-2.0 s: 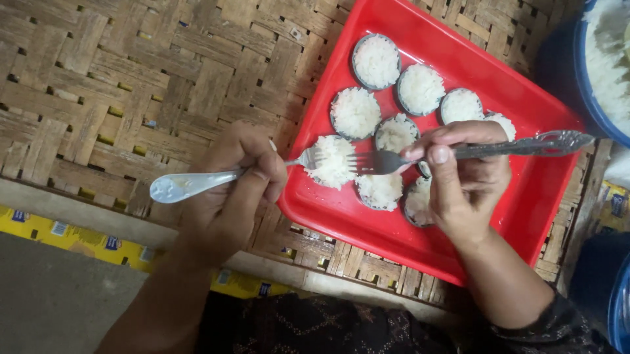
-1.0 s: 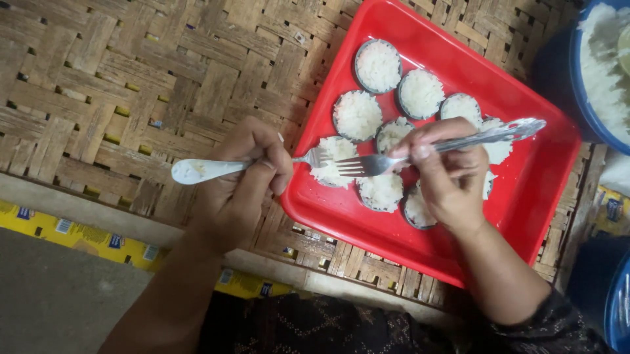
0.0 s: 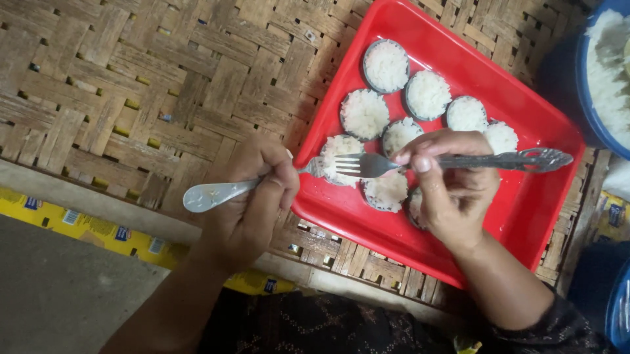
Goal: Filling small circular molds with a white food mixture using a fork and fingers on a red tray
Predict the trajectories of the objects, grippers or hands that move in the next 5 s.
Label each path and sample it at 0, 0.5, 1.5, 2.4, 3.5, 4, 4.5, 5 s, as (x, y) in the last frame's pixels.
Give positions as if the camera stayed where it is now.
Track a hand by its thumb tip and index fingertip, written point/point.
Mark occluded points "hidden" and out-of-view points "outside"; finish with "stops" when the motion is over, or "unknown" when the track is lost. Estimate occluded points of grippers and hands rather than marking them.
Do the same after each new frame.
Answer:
plain silver fork: (256, 183) (257, 192) (245, 198) (271, 200) (284, 194) (256, 213) (266, 196) (282, 193)
ornate-handled metal fork: (451, 162) (448, 159) (422, 139) (402, 165) (414, 172) (433, 163) (458, 156) (453, 161)
left hand: (275, 184)/(287, 179) (286, 190)/(298, 182) (262, 205)/(267, 184) (289, 199)/(295, 193) (301, 191)/(311, 187) (282, 207)/(285, 206) (287, 194)/(294, 192) (298, 189)/(309, 186)
right hand: (417, 155)/(433, 146) (415, 155)/(426, 145) (396, 144)/(402, 130) (360, 168)/(365, 157) (368, 169)/(378, 157) (390, 157)/(397, 148) (420, 153)/(425, 142) (418, 155)/(424, 145)

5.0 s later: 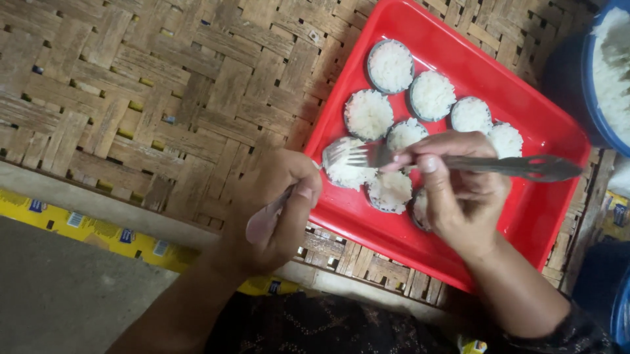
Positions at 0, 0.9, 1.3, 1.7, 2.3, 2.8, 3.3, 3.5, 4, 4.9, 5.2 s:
plain silver fork: (287, 194) (228, 151) (258, 182) (265, 194) (268, 198) (276, 183) (243, 171) (235, 161) (270, 185) (284, 194) (308, 188)
ornate-handled metal fork: (458, 162) (464, 142) (430, 163) (435, 160) (436, 158) (445, 150) (452, 148) (423, 154) (423, 160) (491, 162) (487, 176)
left hand: (303, 190)/(315, 187) (240, 151)/(232, 137) (280, 178)/(283, 170) (289, 191)/(297, 189) (292, 193)/(300, 191) (295, 182)/(302, 181) (270, 169)/(252, 144) (260, 151)/(234, 121) (289, 192)/(294, 158) (308, 198)/(313, 173) (325, 193)/(336, 190)
right hand: (423, 157)/(429, 146) (441, 138)/(446, 126) (400, 162)/(405, 152) (402, 160)/(408, 150) (406, 156)/(414, 145) (418, 145)/(423, 139) (425, 143)/(433, 136) (394, 156)/(400, 144) (393, 161)/(398, 151) (457, 154)/(459, 146) (452, 166)/(460, 158)

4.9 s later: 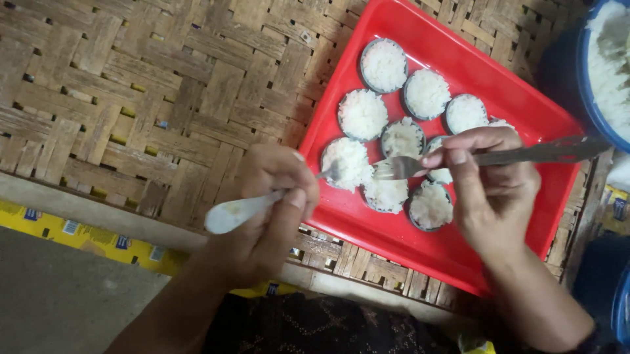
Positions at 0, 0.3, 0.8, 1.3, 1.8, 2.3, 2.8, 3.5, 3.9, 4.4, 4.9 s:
plain silver fork: (276, 196) (299, 190) (299, 191) (296, 184) (287, 184) (276, 180) (277, 181) (309, 193) (359, 205) (331, 208) (336, 208)
ornate-handled metal fork: (487, 158) (483, 172) (454, 194) (463, 185) (444, 205) (450, 187) (453, 161) (512, 197) (494, 199) (497, 200) (490, 204)
left hand: (300, 200)/(303, 175) (317, 194)/(328, 191) (317, 194)/(323, 178) (316, 188)/(322, 171) (307, 187)/(311, 171) (293, 183)/(299, 165) (299, 186)/(299, 163) (328, 199)/(335, 174) (375, 209)/(381, 212) (344, 212)/(357, 204) (352, 212)/(364, 206)
right hand: (452, 151)/(455, 143) (448, 164)/(455, 156) (412, 188)/(419, 181) (427, 178)/(436, 169) (401, 198)/(412, 187) (417, 188)/(423, 175) (438, 159)/(440, 150) (487, 191)/(495, 184) (474, 193)/(480, 186) (474, 193)/(480, 188) (469, 199)/(473, 190)

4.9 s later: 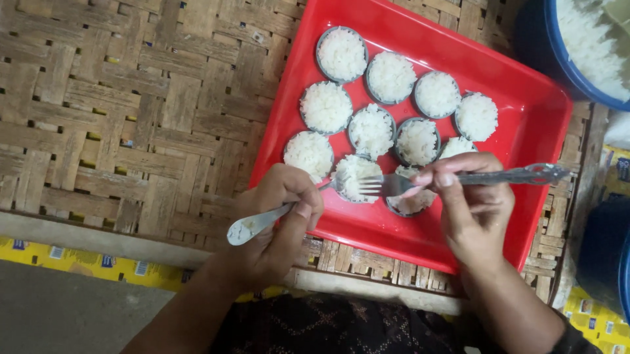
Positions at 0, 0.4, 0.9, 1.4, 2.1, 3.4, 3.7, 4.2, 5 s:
plain silver fork: (285, 208) (295, 208) (321, 211) (321, 203) (307, 210) (297, 211) (294, 208) (291, 213) (286, 207)
ornate-handled metal fork: (463, 179) (490, 180) (477, 167) (477, 180) (481, 172) (443, 195) (444, 198) (456, 202) (464, 205)
left hand: (306, 210)/(313, 203) (311, 214)/(321, 206) (339, 215)/(349, 214) (339, 206)/(349, 206) (322, 217)/(333, 210) (313, 215)/(321, 209) (308, 214)/(319, 205) (308, 216)/(316, 210) (306, 207)/(312, 203)
right hand: (441, 176)/(444, 167) (467, 174)/(475, 164) (450, 164)/(456, 158) (441, 174)/(448, 168) (449, 166)/(455, 162) (417, 191)/(417, 184) (417, 192)/(418, 187) (432, 194)/(431, 187) (437, 196)/(438, 189)

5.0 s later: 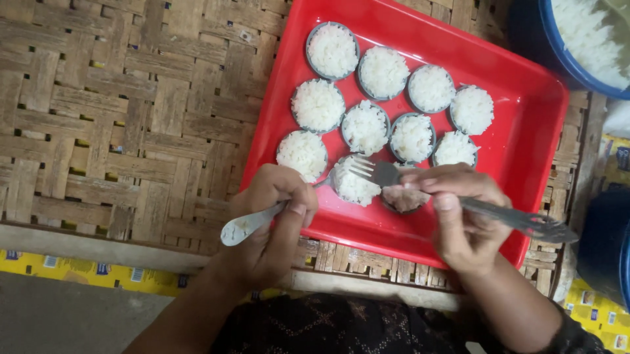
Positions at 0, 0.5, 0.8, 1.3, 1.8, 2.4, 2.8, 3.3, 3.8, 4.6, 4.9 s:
plain silver fork: (280, 206) (258, 208) (263, 211) (280, 210) (268, 199) (263, 204) (271, 210) (270, 210) (277, 208) (308, 211) (300, 215)
ornate-handled metal fork: (461, 202) (462, 183) (440, 186) (455, 194) (468, 188) (468, 172) (444, 175) (467, 177) (474, 175) (491, 181) (480, 188)
left hand: (300, 206)/(305, 202) (280, 206)/(278, 201) (284, 211)/(283, 203) (298, 210)/(305, 207) (286, 202)/(292, 192) (285, 210)/(289, 162) (286, 216)/(294, 193) (285, 216)/(295, 192) (295, 215)/(306, 195) (323, 219)/(338, 201) (314, 225)/(329, 212)
right hand: (433, 193)/(434, 186) (444, 175)/(440, 168) (421, 181)/(412, 174) (435, 187)/(431, 177) (453, 182)/(448, 169) (459, 166)/(453, 154) (429, 169)/(423, 166) (458, 169)/(452, 161) (458, 166)/(455, 158) (472, 169)/(475, 159) (448, 177)/(456, 169)

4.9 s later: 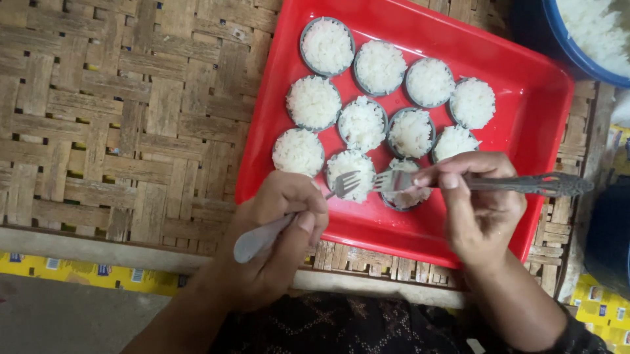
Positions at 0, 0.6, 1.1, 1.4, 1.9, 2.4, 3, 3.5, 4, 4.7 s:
plain silver fork: (292, 215) (293, 209) (293, 212) (289, 210) (381, 210) (379, 204) (365, 202) (354, 199) (355, 200) (349, 196)
ornate-handled metal fork: (478, 183) (459, 210) (491, 176) (551, 180) (540, 184) (540, 184) (538, 185) (539, 193) (537, 198) (518, 201)
left hand: (307, 225)/(321, 211) (308, 214)/(319, 199) (308, 220)/(319, 209) (305, 214)/(313, 203) (392, 220)/(410, 219) (388, 212)/(405, 206) (373, 210)/(388, 205) (365, 208)/(379, 197) (366, 208)/(379, 199) (357, 206)/(374, 188)
right hand: (446, 173)/(454, 165) (416, 208)/(426, 197) (469, 165)/(474, 154) (552, 167)/(566, 154) (508, 176)/(517, 168) (511, 174)/(517, 169) (511, 173)/(519, 171) (502, 185)/(508, 181) (505, 191)/(503, 188) (480, 198)/(486, 191)

